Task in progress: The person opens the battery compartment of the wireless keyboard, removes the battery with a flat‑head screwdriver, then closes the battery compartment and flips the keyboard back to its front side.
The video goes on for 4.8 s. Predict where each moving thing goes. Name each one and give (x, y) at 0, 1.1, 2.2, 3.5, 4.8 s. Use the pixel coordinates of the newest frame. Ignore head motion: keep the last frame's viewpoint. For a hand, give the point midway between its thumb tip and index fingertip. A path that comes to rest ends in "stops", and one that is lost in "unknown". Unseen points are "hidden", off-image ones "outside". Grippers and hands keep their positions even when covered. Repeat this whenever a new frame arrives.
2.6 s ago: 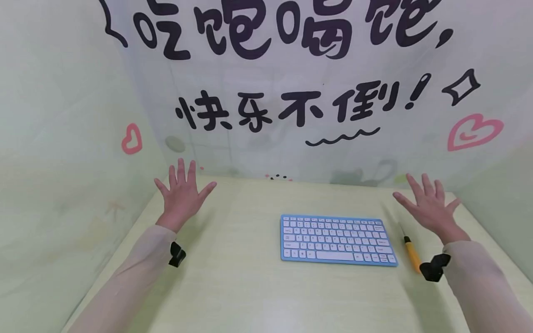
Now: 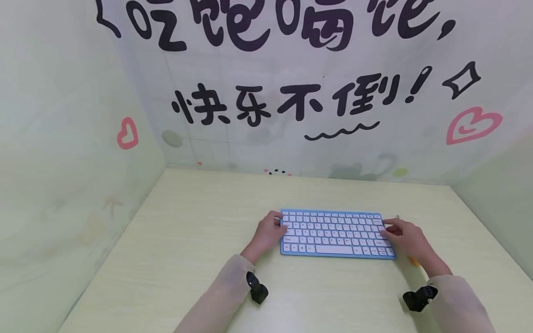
blue wireless keyboard with white keys: (335, 233) (335, 232) (334, 226) (329, 216) (322, 208)
left hand: (287, 222) (284, 222) (283, 214) (278, 199) (273, 182)
right hand: (384, 230) (383, 228) (383, 223) (378, 212) (370, 211)

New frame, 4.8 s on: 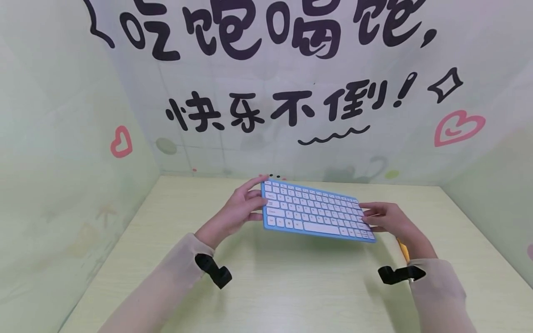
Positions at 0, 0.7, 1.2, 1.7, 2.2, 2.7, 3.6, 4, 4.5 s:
blue wireless keyboard with white keys: (316, 211) (316, 206) (312, 202) (308, 200) (299, 194) (293, 191) (289, 184) (290, 183) (299, 180)
left hand: (268, 187) (271, 177) (274, 167) (274, 161) (269, 153) (265, 149) (269, 145) (271, 144) (290, 139)
right hand: (363, 213) (357, 215) (352, 216) (345, 217) (342, 217) (324, 214) (303, 213) (305, 211) (312, 209)

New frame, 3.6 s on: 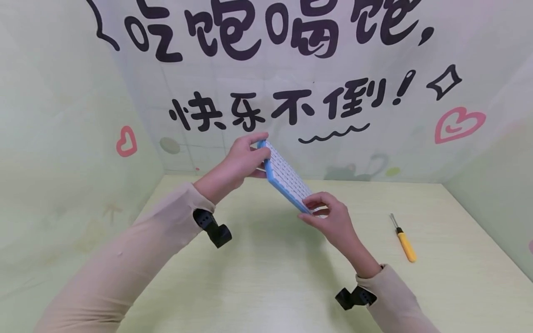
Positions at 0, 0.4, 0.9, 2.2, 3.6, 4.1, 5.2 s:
blue wireless keyboard with white keys: (289, 180) (290, 180) (298, 177) (317, 177) (329, 173) (335, 172) (339, 170)
left hand: (269, 143) (271, 141) (289, 137) (331, 134) (344, 138) (339, 146) (322, 180)
right hand: (303, 209) (305, 208) (312, 205) (323, 205) (334, 200) (340, 197) (348, 188)

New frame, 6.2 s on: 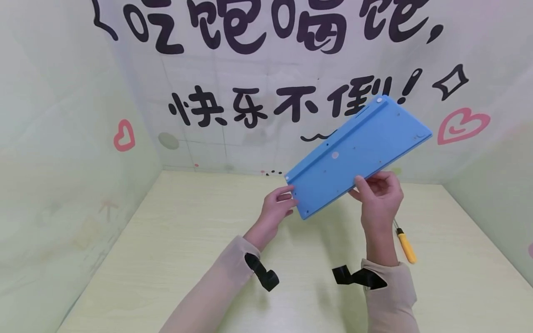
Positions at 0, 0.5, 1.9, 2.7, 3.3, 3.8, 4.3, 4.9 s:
blue wireless keyboard with white keys: (354, 157) (356, 161) (341, 178) (325, 181) (315, 190) (316, 200) (320, 208) (321, 216)
left hand: (298, 195) (297, 191) (283, 194) (271, 195) (262, 196) (263, 201) (270, 204) (275, 210)
right hand: (364, 176) (369, 178) (358, 191) (373, 194) (387, 188) (380, 192) (375, 206) (374, 218)

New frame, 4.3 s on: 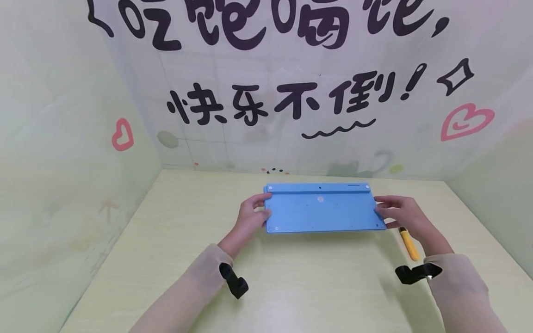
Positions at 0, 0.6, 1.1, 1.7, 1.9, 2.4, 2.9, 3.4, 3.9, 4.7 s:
blue wireless keyboard with white keys: (322, 207) (323, 215) (325, 222) (328, 229) (327, 230) stops
left hand: (272, 203) (277, 209) (279, 217) (281, 221) (282, 223) (280, 226) (280, 228) (284, 217) (305, 206) (331, 210)
right hand: (378, 204) (376, 217) (377, 225) (380, 233) (380, 234) stops

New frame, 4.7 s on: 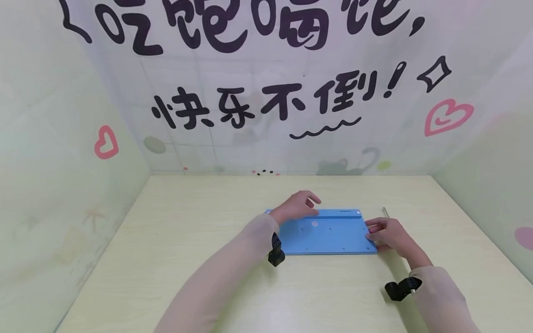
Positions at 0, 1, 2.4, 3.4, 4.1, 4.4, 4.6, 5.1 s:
left hand: (321, 209) (338, 213) (345, 212) stops

